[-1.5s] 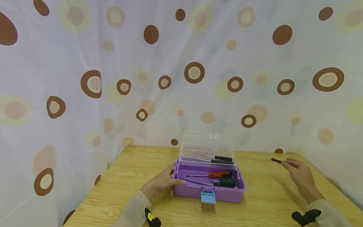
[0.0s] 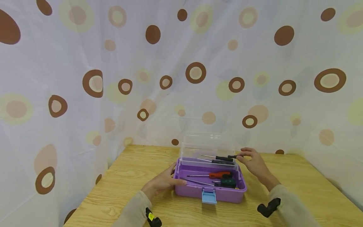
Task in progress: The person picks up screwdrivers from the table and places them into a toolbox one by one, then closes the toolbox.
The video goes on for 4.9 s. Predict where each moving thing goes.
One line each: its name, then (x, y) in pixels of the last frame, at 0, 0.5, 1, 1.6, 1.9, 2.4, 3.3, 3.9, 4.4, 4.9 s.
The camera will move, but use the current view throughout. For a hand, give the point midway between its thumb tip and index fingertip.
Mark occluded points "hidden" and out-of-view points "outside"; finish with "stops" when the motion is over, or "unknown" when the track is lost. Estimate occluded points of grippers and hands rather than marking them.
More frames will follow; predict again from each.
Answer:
small black-handled screwdriver: (231, 156) (224, 158) stops
left hand: (187, 167) (187, 167) (187, 167) (185, 164) (182, 155) (188, 141) (186, 142) (184, 141) stops
right hand: (239, 155) (231, 156) (231, 153) (241, 149) (245, 146) (236, 148) (236, 148) (237, 146) (238, 143) (240, 142)

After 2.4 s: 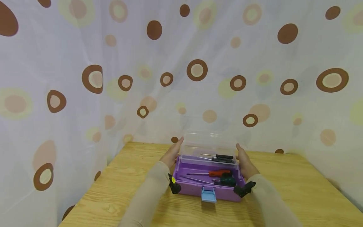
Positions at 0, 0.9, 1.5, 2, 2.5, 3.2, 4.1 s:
right hand: (236, 147) (236, 147) (237, 145) (238, 142) stops

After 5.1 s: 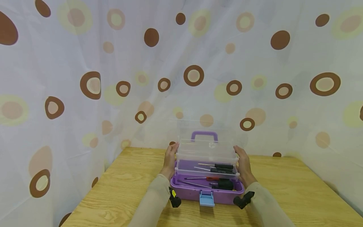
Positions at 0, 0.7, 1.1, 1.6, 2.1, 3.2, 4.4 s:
left hand: (183, 143) (182, 144) (181, 145) (181, 145) (182, 145) (182, 150) (179, 154)
right hand: (237, 145) (238, 146) (239, 146) (239, 146) (239, 148) (240, 151) (242, 160)

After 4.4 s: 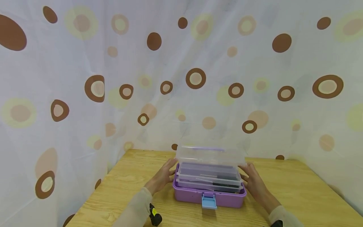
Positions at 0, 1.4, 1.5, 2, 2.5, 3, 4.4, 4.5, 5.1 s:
left hand: (181, 156) (182, 171) (182, 171) (181, 173) (181, 174) (185, 167) (207, 183) (207, 182) (208, 178)
right hand: (245, 163) (243, 177) (243, 178) (243, 179) (245, 178) (248, 184) (218, 202) (218, 201) (214, 200)

